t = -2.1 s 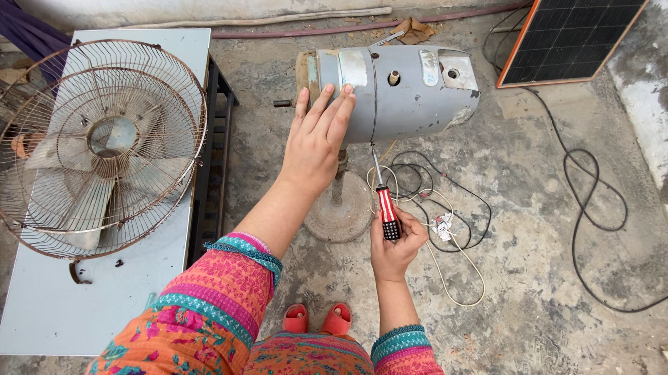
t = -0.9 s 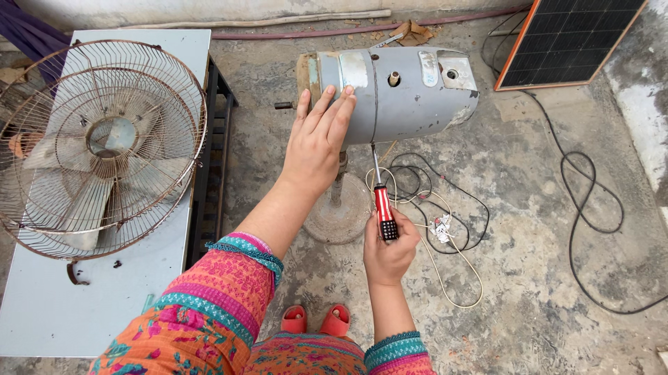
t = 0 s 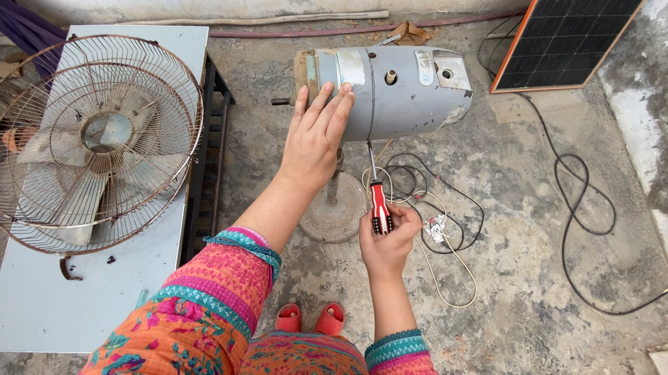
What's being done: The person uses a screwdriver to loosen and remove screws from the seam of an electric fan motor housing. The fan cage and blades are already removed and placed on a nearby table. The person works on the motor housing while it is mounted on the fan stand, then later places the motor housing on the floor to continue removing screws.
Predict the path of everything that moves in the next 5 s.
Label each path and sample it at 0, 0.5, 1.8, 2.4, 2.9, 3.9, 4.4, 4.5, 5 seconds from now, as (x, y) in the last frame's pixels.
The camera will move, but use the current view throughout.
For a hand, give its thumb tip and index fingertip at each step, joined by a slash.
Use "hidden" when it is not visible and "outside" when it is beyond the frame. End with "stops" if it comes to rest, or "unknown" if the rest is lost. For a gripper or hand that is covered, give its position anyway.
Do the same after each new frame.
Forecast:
right hand: (369, 210)/(401, 206) (382, 206)/(406, 207) (382, 213)/(411, 217) (381, 211)/(412, 213) (380, 210)/(412, 215) (380, 208)/(405, 208) (374, 211)/(406, 209) (372, 213)/(401, 211) (385, 202)/(418, 197)

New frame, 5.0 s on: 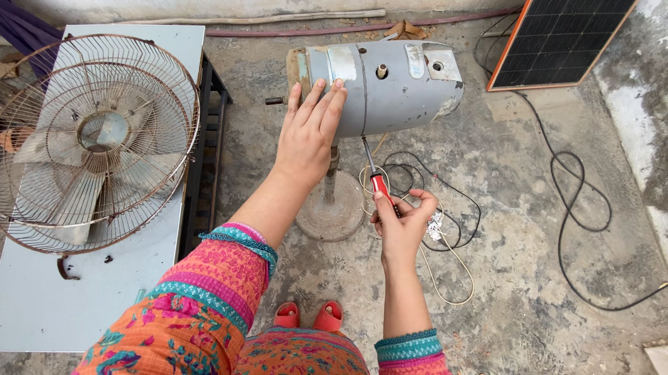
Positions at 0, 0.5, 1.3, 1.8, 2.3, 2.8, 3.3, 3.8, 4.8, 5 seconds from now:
red, white and black flag-patterned screwdriver: (378, 182) (375, 182) (295, 273) (295, 273) (295, 273) (295, 273) (297, 269) (281, 220) (378, 203) (387, 192)
left hand: (324, 125)/(342, 87) (325, 124)/(341, 87) (326, 126)/(341, 90) (320, 135)/(344, 98) (234, 282)/(248, 250) (256, 276)/(258, 253) (271, 264)/(266, 239) (245, 277)/(250, 248) (270, 225)/(280, 171) (289, 192)/(285, 133)
right hand: (379, 197)/(412, 192) (368, 203)/(384, 204) (375, 204)/(385, 197) (366, 239)/(394, 231) (308, 274)/(324, 250) (291, 270)/(291, 254) (294, 272)/(292, 263) (281, 243)/(276, 228) (367, 231)/(416, 215) (379, 219)/(424, 198)

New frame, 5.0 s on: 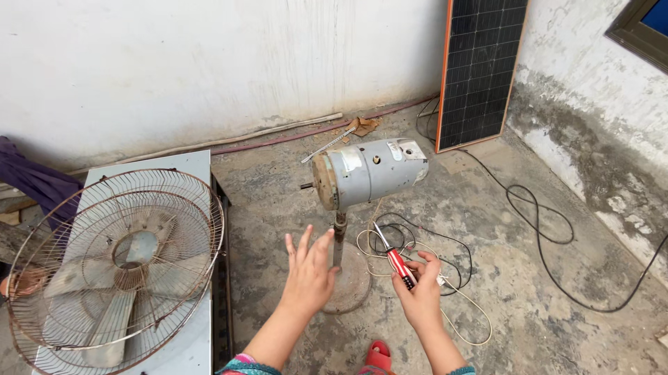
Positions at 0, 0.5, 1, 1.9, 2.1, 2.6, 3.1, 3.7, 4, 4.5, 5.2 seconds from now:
red, white and black flag-patterned screwdriver: (394, 255) (397, 237) (398, 246) (394, 250) (393, 248) (390, 248) (391, 250) (385, 249) (392, 247) (392, 245) (395, 243)
left hand: (333, 269)/(329, 230) (360, 224)/(362, 183) (361, 216)/(359, 175) stops
right hand: (394, 275)/(419, 253) (404, 250)/(418, 234) (405, 260)/(420, 246) (399, 266)/(415, 256) (397, 264)/(414, 254) (395, 265)/(412, 255) (395, 265)/(412, 257) (384, 267)/(406, 257) (394, 261)/(414, 254) (395, 260)/(414, 250) (401, 256)/(420, 247)

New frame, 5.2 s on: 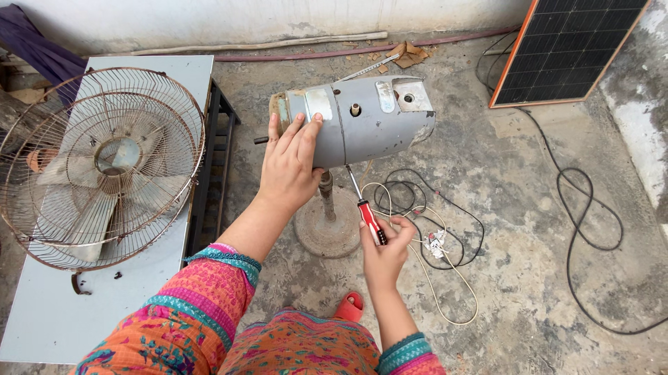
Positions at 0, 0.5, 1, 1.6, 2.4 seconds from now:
right hand: (364, 225)/(391, 221) (356, 227)/(376, 226) (372, 216)/(390, 214) (361, 236)/(390, 229) (364, 228)/(392, 224)

